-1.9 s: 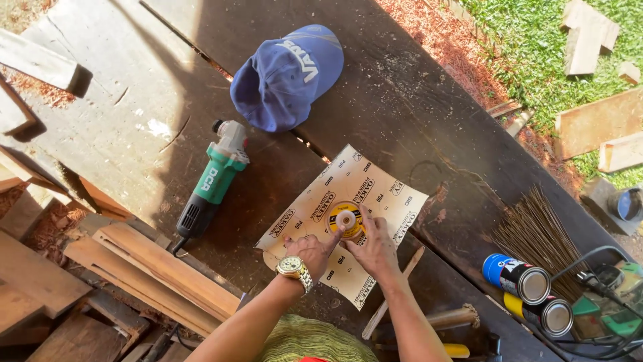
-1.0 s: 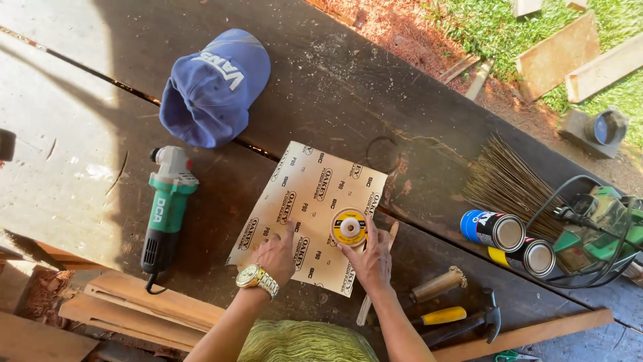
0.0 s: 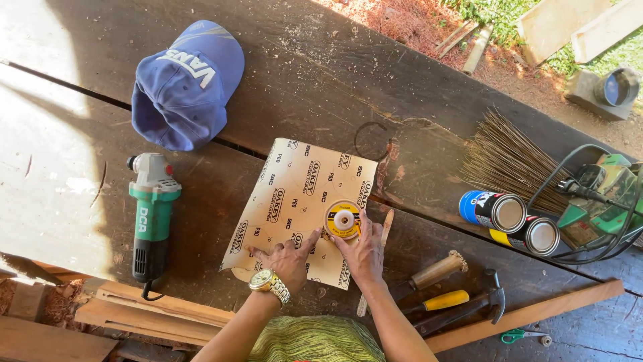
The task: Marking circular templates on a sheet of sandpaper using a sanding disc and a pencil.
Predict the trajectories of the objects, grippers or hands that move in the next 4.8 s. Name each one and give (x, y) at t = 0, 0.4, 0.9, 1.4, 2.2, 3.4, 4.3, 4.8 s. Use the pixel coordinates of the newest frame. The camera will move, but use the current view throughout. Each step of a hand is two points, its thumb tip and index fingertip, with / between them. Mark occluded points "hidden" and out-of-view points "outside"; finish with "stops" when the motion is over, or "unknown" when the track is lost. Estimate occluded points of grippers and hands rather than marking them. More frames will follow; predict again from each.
yellow pencil: hidden hidden hidden (400, 238) (342, 219) (361, 211) (371, 221) (368, 222)
right hand: (334, 241)/(364, 210) (333, 238)/(364, 209) (333, 239)/(363, 210) (390, 222)/(386, 217) (336, 221)/(335, 216) (355, 211)/(354, 206) (366, 220)/(366, 216) (364, 221)/(364, 216)

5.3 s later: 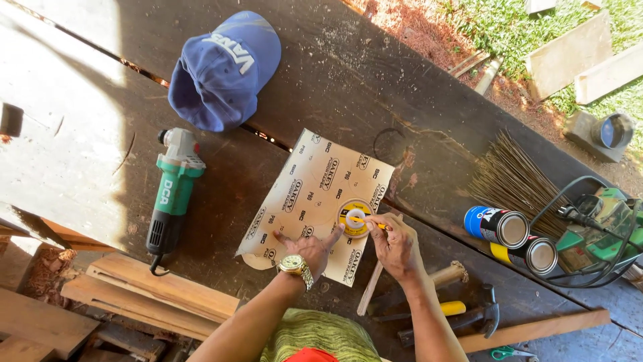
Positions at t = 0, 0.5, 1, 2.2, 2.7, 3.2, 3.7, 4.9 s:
yellow sanding disc: (355, 218) (355, 218) (355, 218) (355, 218) (355, 218) (355, 218) (355, 218) (300, 252)
yellow pencil: (374, 223) (362, 266) (350, 268) (380, 264) (399, 239) (378, 229) (375, 229) (352, 288)
left hand: (317, 250)/(339, 225) (320, 240)/(339, 228) (324, 231)/(341, 226) (317, 232)/(344, 218) (317, 232)/(342, 218) (320, 233)/(340, 219) (319, 232)/(340, 218) (251, 269)/(271, 251)
right hand: (371, 223)/(370, 219) (360, 270)/(358, 257) (342, 268)/(345, 252) (374, 262)/(376, 253) (394, 236)/(396, 233) (368, 228)/(370, 222) (368, 225)/(369, 222) (297, 277)/(301, 243)

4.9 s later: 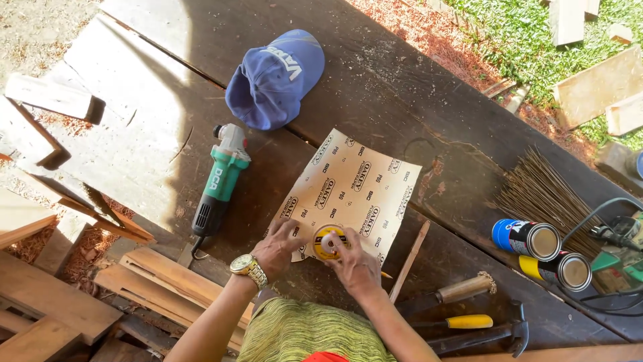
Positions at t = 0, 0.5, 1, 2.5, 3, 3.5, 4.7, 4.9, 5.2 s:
yellow pencil: (385, 275) (385, 275) (385, 275) (385, 275) (362, 254) (337, 233) (344, 221) stops
left hand: (286, 252)/(306, 237) (282, 258)/(305, 247) (282, 260)/(307, 248) (292, 263)/(319, 242) (295, 268)/(316, 244) stops
right hand: (328, 265)/(334, 232) (325, 261)/(338, 231) (324, 260)/(336, 232) (326, 261)/(336, 234) (327, 258)/(336, 236) (332, 227)/(331, 231) (328, 268)/(333, 225) stops

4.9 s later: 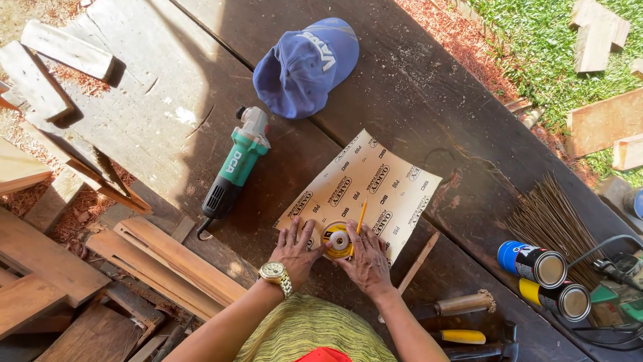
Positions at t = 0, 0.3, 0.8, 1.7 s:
yellow pencil: (360, 222) (360, 222) (360, 222) (366, 236)

